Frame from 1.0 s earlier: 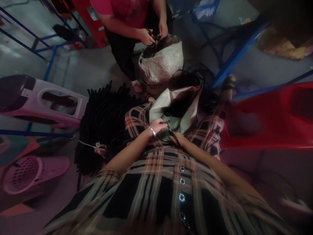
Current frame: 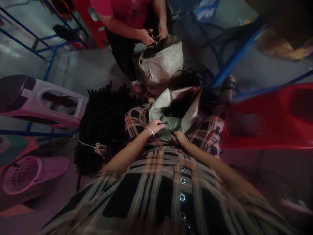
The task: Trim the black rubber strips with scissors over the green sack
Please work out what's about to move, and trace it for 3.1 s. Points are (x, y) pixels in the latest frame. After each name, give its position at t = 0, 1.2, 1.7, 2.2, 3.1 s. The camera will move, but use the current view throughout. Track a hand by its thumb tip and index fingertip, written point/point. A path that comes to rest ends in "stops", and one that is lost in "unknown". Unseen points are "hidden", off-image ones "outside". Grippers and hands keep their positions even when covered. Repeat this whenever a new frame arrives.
black-handled scissors: (173, 133) (205, 125) (188, 131) (187, 128) (124, 123)
long black rubber strip: (164, 123) (141, 128) (65, 109) outside (94, 141)
left hand: (164, 125)/(163, 126) (89, 141)/(85, 138) outside outside (81, 124)/(77, 111)
right hand: (171, 137)/(175, 140) (199, 118)/(201, 123) (184, 125)/(187, 126) (181, 122)/(181, 122) (107, 113)/(112, 113)

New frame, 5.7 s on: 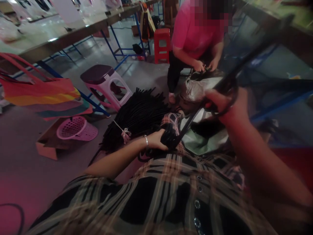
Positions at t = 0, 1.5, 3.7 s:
long black rubber strip: (175, 136) (156, 109) (139, 109)
left hand: (169, 149)/(168, 134) (151, 111)/(154, 109) (122, 100)/(122, 100)

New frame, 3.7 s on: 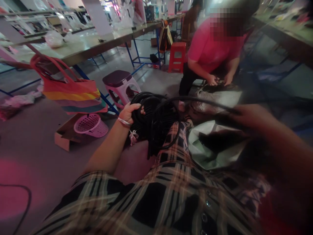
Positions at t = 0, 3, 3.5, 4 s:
long black rubber strip: (154, 116) (151, 117) (155, 114) (160, 113)
left hand: (140, 106)/(141, 105) (139, 111)/(140, 111) (143, 106)/(144, 105) (152, 96)/(154, 95)

